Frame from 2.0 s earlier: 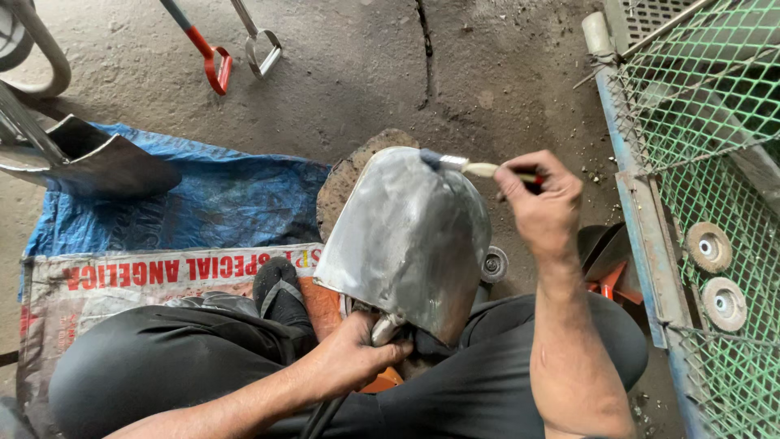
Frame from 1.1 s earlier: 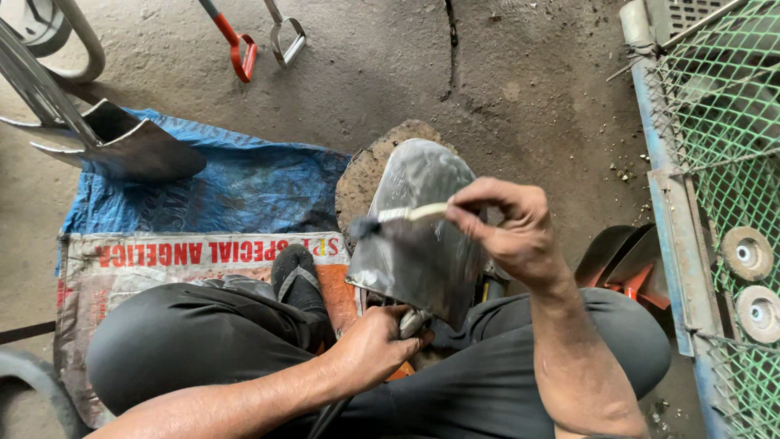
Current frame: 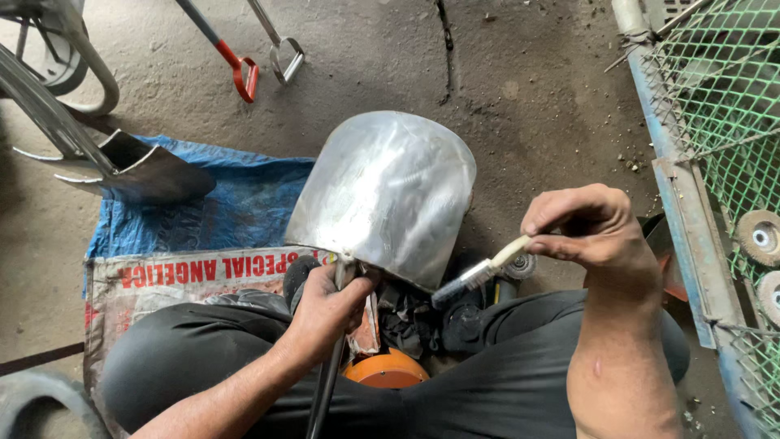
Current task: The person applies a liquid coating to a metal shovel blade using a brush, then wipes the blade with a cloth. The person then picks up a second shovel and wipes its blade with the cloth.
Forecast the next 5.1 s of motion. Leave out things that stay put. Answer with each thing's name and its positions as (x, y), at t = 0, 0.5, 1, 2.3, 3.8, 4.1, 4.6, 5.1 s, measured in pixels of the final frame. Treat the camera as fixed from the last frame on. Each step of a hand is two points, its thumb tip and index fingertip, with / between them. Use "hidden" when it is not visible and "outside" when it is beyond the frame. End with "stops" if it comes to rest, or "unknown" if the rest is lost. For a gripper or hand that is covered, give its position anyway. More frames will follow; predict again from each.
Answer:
silver metal shovel: (380, 207) (395, 208) (408, 229) (404, 232) (412, 241) (419, 245) (413, 238) (420, 247)
small paintbrush with red-tipped cream handle: (502, 257) (547, 175) (544, 155) (444, 245) (465, 226) (493, 177) (433, 266) (451, 173)
left hand: (370, 278)/(366, 293) (372, 278)/(358, 296) (389, 304)/(378, 320) (407, 311)/(407, 307) (426, 327)/(414, 330) (428, 336)/(418, 334) (432, 336)/(427, 313) (434, 342)/(426, 327)
right hand: (537, 252)/(533, 232) (576, 171)/(589, 163) (562, 156)/(573, 150) (471, 240)/(471, 230) (486, 216)/(486, 205) (513, 172)/(518, 170) (458, 266)/(458, 250) (466, 178)/(475, 176)

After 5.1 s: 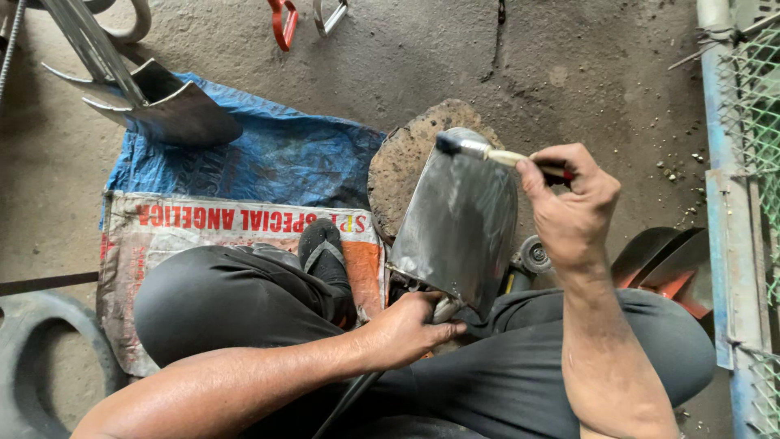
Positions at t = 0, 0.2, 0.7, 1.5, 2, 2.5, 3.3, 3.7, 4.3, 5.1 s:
silver metal shovel: (455, 232) (453, 227) (455, 214) (453, 214) (457, 219) (452, 217) (452, 227) (439, 189) (436, 196) (421, 184)
small paintbrush with red-tipped cream handle: (505, 157) (514, 149) (544, 275) (487, 240) (513, 192) (493, 192) (538, 167) (538, 242) (605, 176) (605, 113)
left hand: (459, 329)/(450, 313) (462, 329)/(453, 312) (456, 314)/(436, 316) (451, 314)/(442, 303) (457, 318)/(447, 304) (445, 297)/(447, 310) (424, 285)/(424, 309) (377, 238)/(392, 276) (360, 232)/(379, 275) (422, 290)/(412, 280)
right hand: (520, 164)/(531, 164) (531, 153)/(542, 154) (572, 277)/(568, 270) (512, 242)/(520, 227) (537, 190)/(549, 186) (520, 197)/(528, 187) (559, 165)/(562, 161) (579, 246)/(575, 229) (639, 174)/(647, 167) (640, 135)/(644, 130)

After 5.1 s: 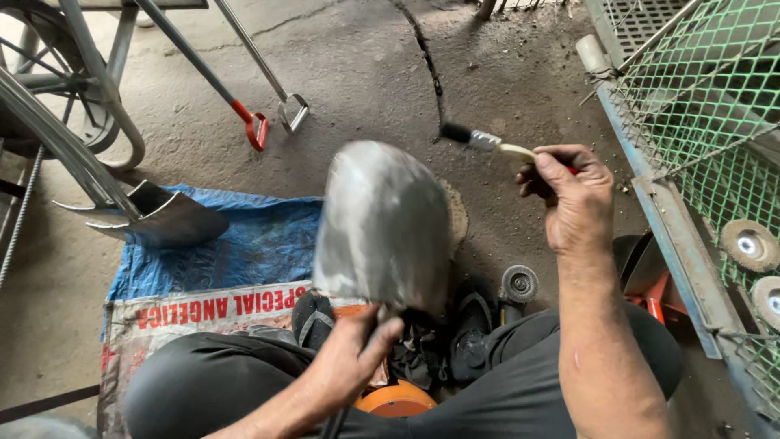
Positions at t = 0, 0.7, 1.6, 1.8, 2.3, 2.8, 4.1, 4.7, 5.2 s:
silver metal shovel: (381, 234) (296, 184) (324, 210) (324, 187) (306, 267) (351, 241) (369, 215) (382, 226) (358, 213)
small paintbrush with red-tipped cream handle: (509, 149) (394, 292) (326, 320) (316, 300) (397, 258) (500, 194) (467, 182) (468, 190) (464, 206)
left hand: (398, 325)/(392, 320) (337, 279)/(327, 271) (320, 433)/(320, 391) outside/(258, 405) (106, 386)/(90, 369) (258, 192)/(257, 198) (230, 214)/(232, 212) (186, 214)/(210, 206) (121, 206)/(160, 199)
right hand: (541, 160)/(541, 156) (370, 300)/(356, 297) (305, 351)/(295, 347) (291, 335)/(279, 332) (372, 278)/(353, 284) (513, 207)/(514, 195) (492, 177)/(494, 180) (492, 182)/(495, 187) (489, 197)/(493, 204)

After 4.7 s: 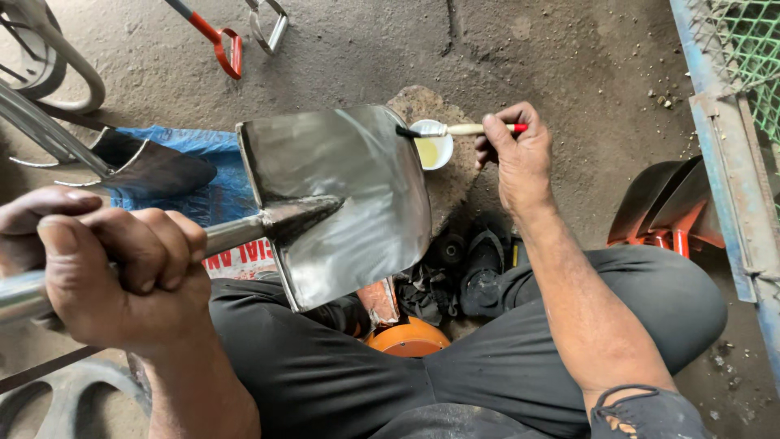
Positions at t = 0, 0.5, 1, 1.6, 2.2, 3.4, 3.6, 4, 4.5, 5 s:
silver metal shovel: (335, 204) (312, 183) (292, 177) (285, 170) (275, 176) (352, 209) (353, 229) (338, 223) (321, 196) (317, 199)
small paintbrush with red-tipped cream handle: (462, 129) (458, 149) (453, 169) (474, 133) (438, 148) (463, 135) (472, 128) (480, 136) (426, 180) (399, 239)
left hand: (45, 236)/(95, 209) outside/(37, 202) outside/(11, 207) outside/(24, 222) (29, 262)/(72, 235) (80, 267)/(133, 245) (62, 320)/(121, 287) (162, 293)/(199, 262) (108, 306)/(153, 274) (113, 301)/(157, 273)
right hand: (491, 118)/(495, 123) (487, 136)/(493, 144) (481, 150)/(487, 156) (484, 134)/(488, 129) (439, 151)/(445, 144) (464, 126)/(473, 127) (474, 124)/(486, 125) (501, 122)/(511, 129) (436, 188)/(446, 189) (422, 237)/(427, 234)

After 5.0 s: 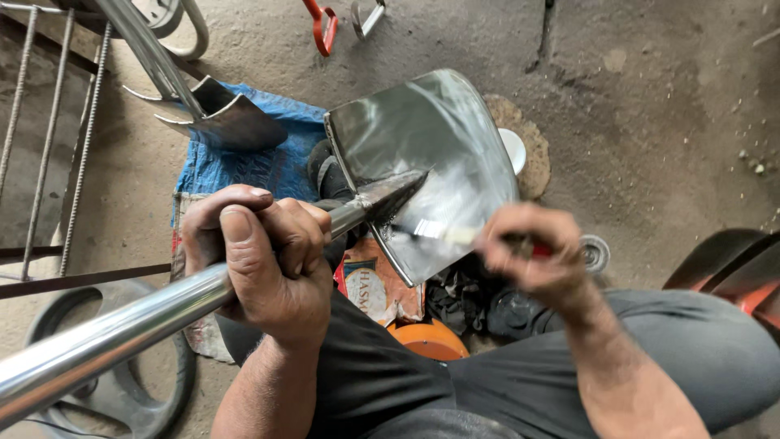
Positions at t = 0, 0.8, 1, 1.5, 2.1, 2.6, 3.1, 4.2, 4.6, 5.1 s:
silver metal shovel: (420, 176) (434, 193) (444, 209) (449, 230) (432, 211) (429, 210) (426, 207) (427, 210) (434, 211) (445, 215)
small paintbrush with red-tipped cream handle: (466, 237) (496, 188) (465, 209) (484, 223) (480, 296) (480, 288) (484, 295) (504, 201) (489, 209) (471, 226)
left hand: (228, 224)/(262, 210) (266, 246)/(295, 226) (281, 244)/(309, 227) (281, 235)/(311, 223) (294, 226)/(318, 215) (310, 222)/(328, 214) (296, 220)/(319, 212) (278, 217)/(302, 208) (280, 219)/(304, 212) (300, 244)/(324, 231)
right hand: (489, 240)/(495, 238) (499, 193)/(511, 193) (486, 218)/(489, 208) (506, 227)/(513, 216) (495, 311)/(495, 297) (495, 310)/(501, 291) (514, 306)/(513, 293) (504, 210)/(514, 217) (499, 218)/(507, 214) (501, 221)/(515, 218)

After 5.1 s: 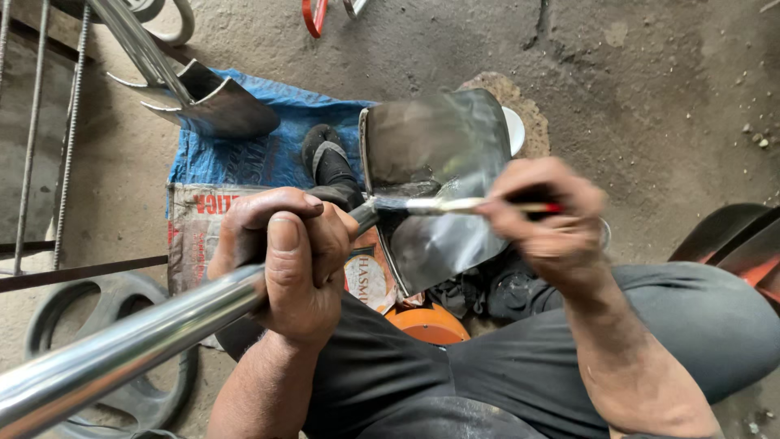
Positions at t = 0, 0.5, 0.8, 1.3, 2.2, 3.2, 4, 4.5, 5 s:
silver metal shovel: (433, 193) (443, 198) (453, 212) (457, 225) (463, 226) (468, 197) (446, 186) (367, 125) (352, 153)
small paintbrush with red-tipped cream handle: (466, 206) (490, 172) (453, 179) (471, 186) (469, 152) (482, 177) (534, 187) (470, 217) (528, 134)
left hand: (280, 227)/(308, 213) (299, 228)/(324, 215) (297, 224)/(324, 215) (302, 219)/(331, 213) (295, 228)/(324, 218) (228, 230)/(263, 211) (184, 246)/(218, 212) (164, 232)/(192, 206) (198, 204)/(218, 183)
right hand: (496, 199)/(510, 196) (494, 175)/(505, 179) (478, 201)/(482, 189) (479, 199)/(499, 190) (486, 166)/(495, 168) (496, 177)/(504, 177) (525, 192)/(526, 199) (494, 210)/(500, 206) (532, 137)/(537, 129)

